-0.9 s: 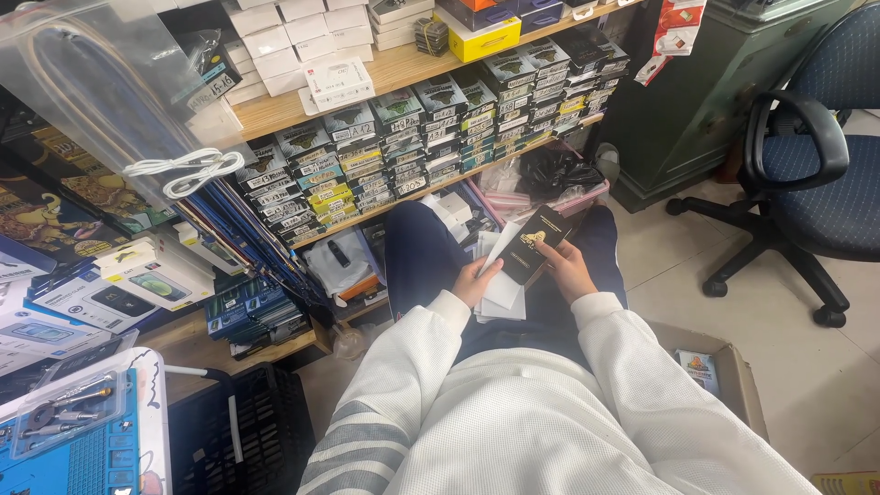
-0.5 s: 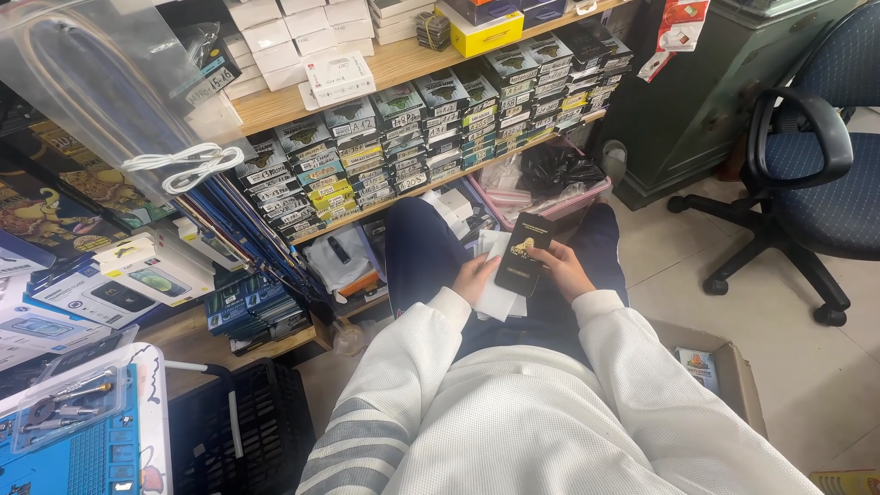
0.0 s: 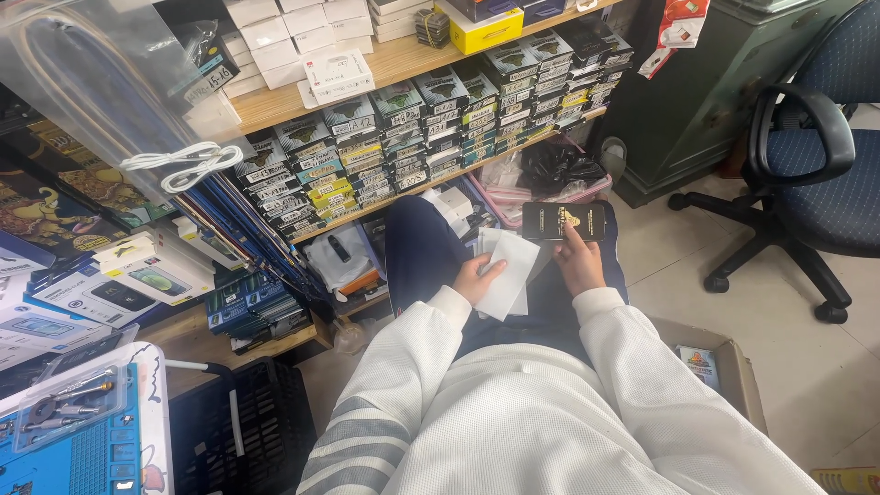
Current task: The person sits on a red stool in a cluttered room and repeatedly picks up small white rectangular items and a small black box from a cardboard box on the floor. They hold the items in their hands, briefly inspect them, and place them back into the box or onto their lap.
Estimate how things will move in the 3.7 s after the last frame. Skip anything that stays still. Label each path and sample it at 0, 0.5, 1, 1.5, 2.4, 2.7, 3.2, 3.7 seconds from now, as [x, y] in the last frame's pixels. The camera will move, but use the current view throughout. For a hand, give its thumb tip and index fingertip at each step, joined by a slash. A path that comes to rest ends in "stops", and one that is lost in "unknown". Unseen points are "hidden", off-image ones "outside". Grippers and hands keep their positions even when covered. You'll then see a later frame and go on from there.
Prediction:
black screen protector with gold print: [564, 221] [553, 224] [561, 221] [560, 221] [560, 223] [555, 228] [540, 236] [539, 233]
right hand: [566, 228]/[571, 231] [557, 230]/[560, 232] [566, 226]/[568, 226] [568, 223]/[569, 225] [565, 228]/[562, 232] [559, 228]/[561, 231] [533, 245]/[548, 223] [533, 243]/[546, 220]

